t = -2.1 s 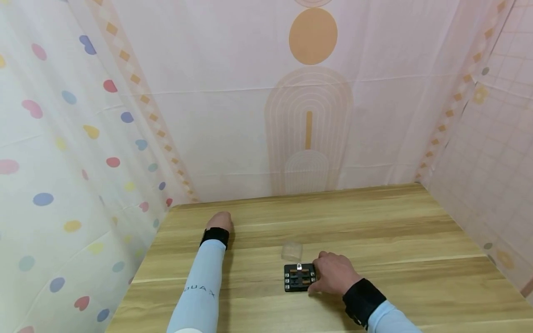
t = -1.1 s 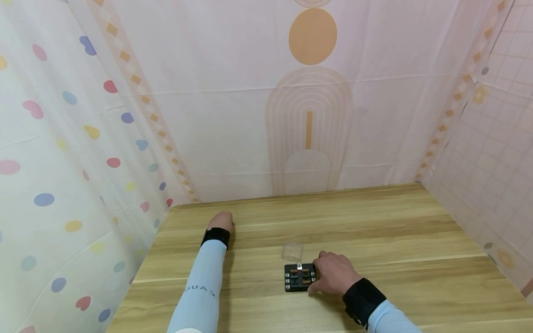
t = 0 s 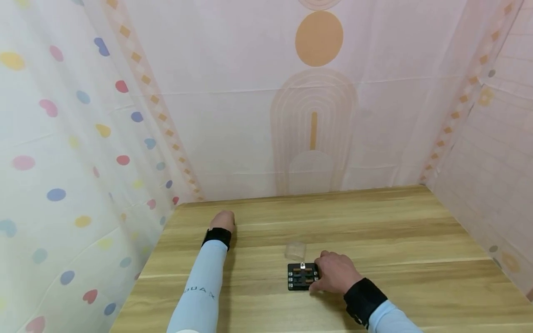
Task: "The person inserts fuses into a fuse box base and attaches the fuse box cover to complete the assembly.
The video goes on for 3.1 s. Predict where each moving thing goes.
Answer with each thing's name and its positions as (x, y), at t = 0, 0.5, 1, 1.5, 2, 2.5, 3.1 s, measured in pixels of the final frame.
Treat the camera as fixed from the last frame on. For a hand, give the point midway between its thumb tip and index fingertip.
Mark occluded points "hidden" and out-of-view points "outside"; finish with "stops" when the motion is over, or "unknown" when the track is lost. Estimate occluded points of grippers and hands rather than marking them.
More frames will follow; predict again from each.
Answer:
small green blade fuse: hidden hidden (241, 223) (247, 226) (252, 228) (255, 230) (258, 234)
left hand: (220, 225) (222, 227) (229, 225) (235, 229) (240, 231) (245, 233) (247, 237)

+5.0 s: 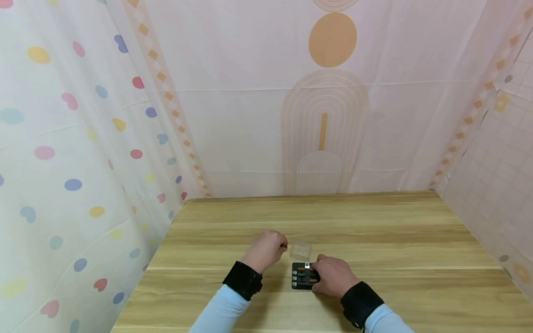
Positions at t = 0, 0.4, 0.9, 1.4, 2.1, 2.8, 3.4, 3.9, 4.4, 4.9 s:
small green blade fuse: (284, 245) (289, 247) (296, 256) hidden hidden hidden hidden hidden hidden hidden
left hand: (274, 247) (278, 250) (285, 258) (290, 268) (291, 277) stops

